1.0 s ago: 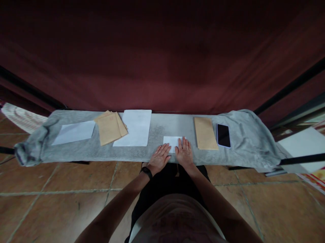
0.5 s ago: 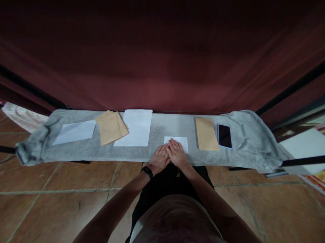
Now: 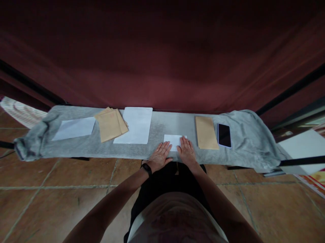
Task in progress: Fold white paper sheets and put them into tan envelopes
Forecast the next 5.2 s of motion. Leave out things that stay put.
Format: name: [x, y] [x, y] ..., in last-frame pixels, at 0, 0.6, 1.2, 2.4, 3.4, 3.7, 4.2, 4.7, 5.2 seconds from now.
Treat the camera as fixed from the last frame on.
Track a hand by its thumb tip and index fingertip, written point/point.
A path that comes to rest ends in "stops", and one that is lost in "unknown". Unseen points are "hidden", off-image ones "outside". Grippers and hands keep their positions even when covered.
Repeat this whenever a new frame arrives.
left hand: [172, 159]/[172, 146] [181, 157]/[180, 145] [178, 146]/[177, 137] [177, 147]/[179, 139] [171, 143]/[169, 134] [173, 145]/[172, 136] [172, 147]/[171, 138] [172, 147]/[169, 137] [176, 158]/[176, 147]
right hand: [178, 147]/[181, 139] [180, 149]/[183, 140] [180, 149]/[183, 140] [177, 145]/[178, 138] [180, 146]/[185, 138] [181, 146]/[185, 138] [181, 147]/[185, 138] [185, 149]/[187, 140] [178, 157]/[178, 147]

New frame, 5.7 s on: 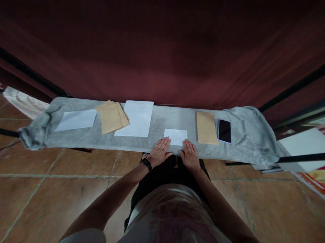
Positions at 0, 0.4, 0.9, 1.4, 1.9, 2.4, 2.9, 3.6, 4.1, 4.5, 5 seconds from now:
left hand: [171, 153]/[170, 141] [177, 150]/[177, 140] [180, 142]/[177, 132] [174, 140]/[174, 131] [173, 138]/[170, 129] [171, 139]/[170, 130] [178, 144]/[179, 137] [173, 138]/[172, 129] [174, 138]/[171, 129] [173, 138]/[171, 130] [181, 148]/[181, 139]
right hand: [181, 152]/[184, 142] [178, 150]/[179, 141] [178, 150]/[180, 142] [175, 142]/[176, 135] [179, 140]/[182, 132] [180, 140]/[184, 132] [181, 140]/[184, 132] [181, 140]/[184, 131] [176, 146]/[176, 138] [179, 148]/[182, 139] [181, 149]/[184, 140]

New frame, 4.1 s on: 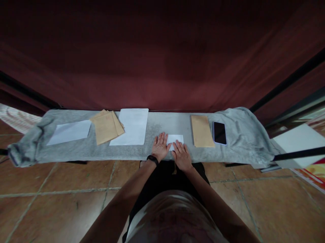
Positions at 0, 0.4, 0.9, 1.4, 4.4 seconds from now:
tan envelope: [104, 128] [104, 128] [104, 128] [104, 128] [150, 145]
left hand: [170, 144]/[167, 135] [170, 144]/[167, 135] [178, 154]/[178, 145] [165, 149]/[163, 140] [160, 155]/[158, 158]
right hand: [173, 152]/[173, 144] [176, 154]/[179, 144] [178, 155]/[180, 145] [178, 154]/[180, 145] [165, 152]/[162, 149]

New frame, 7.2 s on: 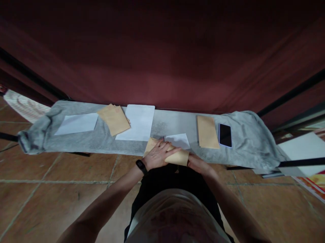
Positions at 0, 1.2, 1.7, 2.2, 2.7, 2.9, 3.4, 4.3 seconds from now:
folded white paper: [178, 141] [184, 139] [182, 144] [187, 141] [191, 142] [196, 143] hidden hidden
tan envelope: [167, 153] [147, 147] [148, 147] [162, 146] [163, 146] [165, 146] [176, 132] [173, 133]
left hand: [168, 161]/[180, 148] [152, 157]/[152, 136] [154, 158]/[155, 137] [166, 158]/[168, 136] [166, 156]/[170, 137] [168, 156]/[173, 137] [169, 145]/[167, 142] [168, 145]/[165, 137]
right hand: [182, 152]/[179, 153] [189, 143]/[188, 143] [188, 147]/[187, 150] [178, 146]/[176, 148] [180, 147]/[180, 144] [181, 146]/[181, 144] [184, 142]/[183, 141] [183, 148]/[178, 145]

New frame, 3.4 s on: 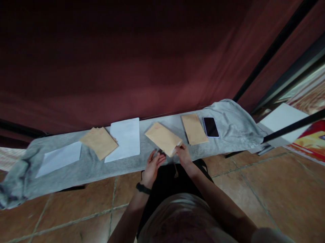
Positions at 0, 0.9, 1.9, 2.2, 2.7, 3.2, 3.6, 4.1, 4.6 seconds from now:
left hand: [159, 153]/[157, 151] [159, 153]/[155, 146] [170, 141]/[169, 133] [171, 148]/[172, 140] [174, 162]/[174, 150] [174, 165]/[175, 151] stops
right hand: [173, 146]/[173, 145] [175, 152]/[169, 150] [175, 152]/[170, 149] [176, 151]/[171, 149] [174, 149]/[169, 145] [162, 140]/[158, 134] [158, 138]/[155, 131] [160, 144]/[154, 139] [158, 138]/[155, 133]

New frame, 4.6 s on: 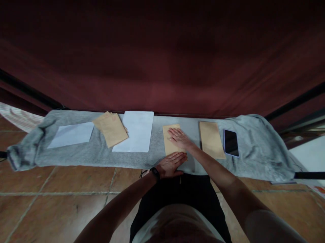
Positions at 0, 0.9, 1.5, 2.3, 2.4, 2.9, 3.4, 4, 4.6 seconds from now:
left hand: [183, 174]/[187, 159] [177, 164]/[180, 159] [175, 160]/[178, 155] [180, 162]/[180, 152] [182, 157]/[182, 149] [183, 140]/[183, 132] [182, 141]/[182, 133] [182, 166]/[181, 153] [176, 177]/[176, 159]
right hand: [170, 139]/[168, 132] [181, 163]/[178, 154] [184, 157]/[181, 156] [180, 169]/[178, 160] [180, 169]/[178, 161] [180, 168]/[176, 159] [180, 169]/[176, 159] [180, 169]/[177, 161] [183, 169]/[181, 159]

